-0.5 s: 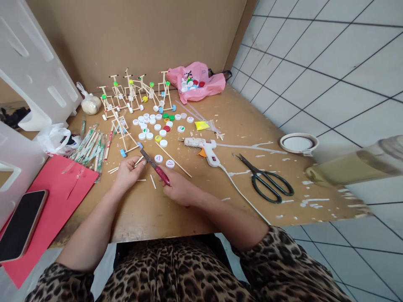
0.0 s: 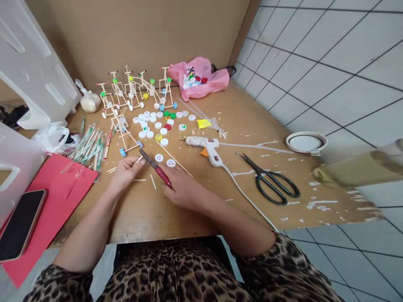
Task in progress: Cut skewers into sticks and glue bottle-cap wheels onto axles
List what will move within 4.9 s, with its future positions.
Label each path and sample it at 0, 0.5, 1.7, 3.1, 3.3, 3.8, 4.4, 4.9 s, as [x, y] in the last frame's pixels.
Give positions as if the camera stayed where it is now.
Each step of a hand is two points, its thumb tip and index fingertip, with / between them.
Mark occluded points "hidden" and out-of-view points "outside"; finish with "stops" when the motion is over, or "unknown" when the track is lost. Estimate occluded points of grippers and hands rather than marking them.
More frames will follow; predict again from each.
right hand: [165, 184]/[154, 173] [168, 187]/[152, 174] [164, 184]/[155, 176] [169, 187]/[152, 176] [172, 186]/[151, 175] [169, 187]/[148, 166] [170, 188]/[148, 166] [168, 187]/[156, 179]

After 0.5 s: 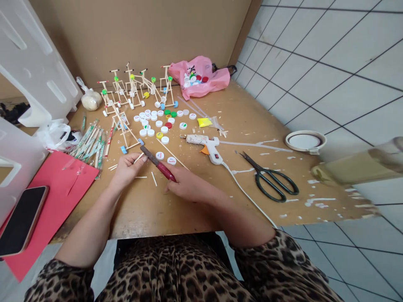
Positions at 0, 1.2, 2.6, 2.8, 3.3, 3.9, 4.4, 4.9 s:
right hand: [169, 184]/[154, 171] [166, 181]/[157, 174] [171, 184]/[154, 173] [174, 183]/[153, 172] [171, 184]/[149, 163] [172, 185]/[150, 164] [170, 184]/[158, 176] [167, 183]/[159, 176]

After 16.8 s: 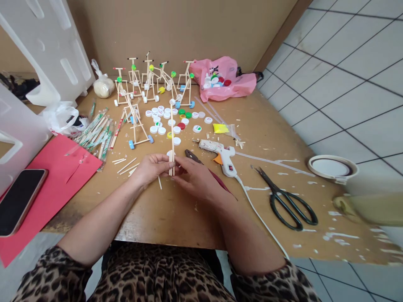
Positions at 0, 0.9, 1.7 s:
bunch of short wooden sticks: [171, 163] [178, 165] [159, 150]
long wooden skewer: [173, 138] [183, 138] [159, 122]
left hand: [181, 163]/[177, 164] [188, 169]/[185, 168] [168, 151]/[165, 150]
right hand: [173, 175]/[168, 164] [177, 176]/[174, 171] [172, 174]/[173, 143]

